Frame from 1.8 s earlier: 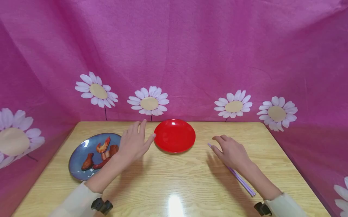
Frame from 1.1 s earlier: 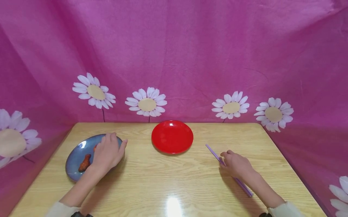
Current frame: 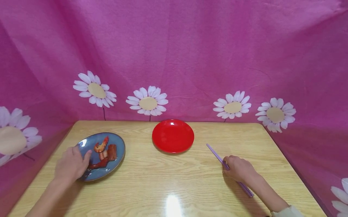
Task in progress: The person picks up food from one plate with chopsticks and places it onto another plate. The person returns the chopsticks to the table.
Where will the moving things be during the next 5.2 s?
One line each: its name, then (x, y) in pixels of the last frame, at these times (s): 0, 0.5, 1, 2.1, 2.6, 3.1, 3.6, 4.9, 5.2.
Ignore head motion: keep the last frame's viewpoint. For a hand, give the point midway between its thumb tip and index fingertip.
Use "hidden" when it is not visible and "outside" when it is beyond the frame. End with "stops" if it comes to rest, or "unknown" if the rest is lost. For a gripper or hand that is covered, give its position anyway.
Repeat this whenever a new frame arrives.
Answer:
pair of purple chopsticks: (229, 170) (230, 170) (230, 170) (230, 169) (229, 169) (231, 164) (223, 157) (215, 150) (224, 147)
left hand: (89, 150) (79, 156) (78, 156) (76, 158) stops
right hand: (224, 167) (227, 168) (227, 167) (229, 167) (229, 167) (231, 163) (222, 152) (213, 150) (216, 146)

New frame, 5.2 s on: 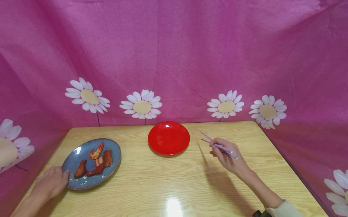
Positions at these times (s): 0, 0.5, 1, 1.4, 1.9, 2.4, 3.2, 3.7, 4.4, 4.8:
pair of purple chopsticks: (219, 146) (220, 145) (214, 147) (206, 145) (189, 144) (172, 143) (148, 147) (140, 148) (135, 150) (132, 150)
right hand: (211, 145) (212, 140) (210, 141) (202, 139) (187, 139) (172, 138) (148, 140) (141, 140) (139, 141) (136, 141)

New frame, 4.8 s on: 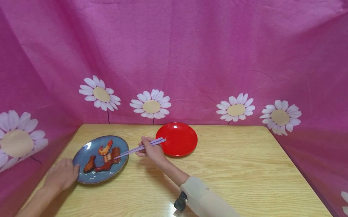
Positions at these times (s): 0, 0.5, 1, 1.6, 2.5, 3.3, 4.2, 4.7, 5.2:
pair of purple chopsticks: (140, 148) (138, 148) (134, 148) (132, 149) (148, 141) (174, 131) (192, 131) (192, 135) (192, 136)
brown rectangular piece of meat: (116, 155) (114, 155) (113, 154) (111, 154) (121, 146) (145, 132) (165, 131) (166, 137) (166, 139)
right hand: (144, 140) (143, 140) (138, 141) (138, 140) (155, 134) (180, 125) (197, 126) (197, 129) (196, 130)

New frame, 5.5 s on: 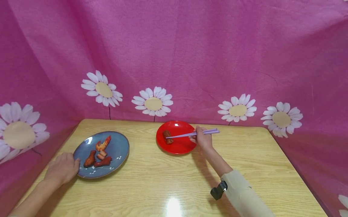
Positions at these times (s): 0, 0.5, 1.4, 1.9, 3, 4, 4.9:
pair of purple chopsticks: (193, 134) (194, 132) (189, 127) (171, 130) (139, 144) (124, 153) (120, 152)
right hand: (197, 127) (197, 127) (191, 121) (173, 123) (141, 137) (126, 146) (122, 145)

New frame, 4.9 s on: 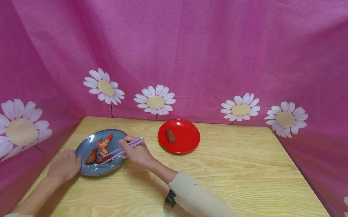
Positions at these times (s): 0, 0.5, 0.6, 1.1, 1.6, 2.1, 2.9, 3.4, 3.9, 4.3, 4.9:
pair of purple chopsticks: (122, 151) (121, 149) (121, 149) (131, 145) (137, 142) (143, 138) (160, 131) (175, 125) (187, 123) (195, 123) (202, 124)
dark red drumstick: (105, 159) (106, 159) (107, 159) (111, 154) (111, 152) (116, 147) (133, 136) (147, 129) (160, 126) (168, 126) (176, 127)
right hand: (124, 143) (124, 141) (125, 140) (137, 135) (143, 133) (149, 130) (166, 123) (180, 119) (192, 117) (200, 117) (206, 118)

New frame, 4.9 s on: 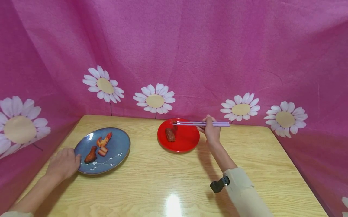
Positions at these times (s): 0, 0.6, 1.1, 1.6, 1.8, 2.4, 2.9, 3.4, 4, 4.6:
pair of purple chopsticks: (202, 124) (202, 126) (201, 125) (198, 126) (198, 127) (197, 127) (193, 125) (179, 126) (163, 129) (147, 133)
right hand: (206, 118) (206, 119) (204, 119) (201, 119) (201, 120) (200, 121) (197, 119) (182, 120) (165, 122) (151, 126)

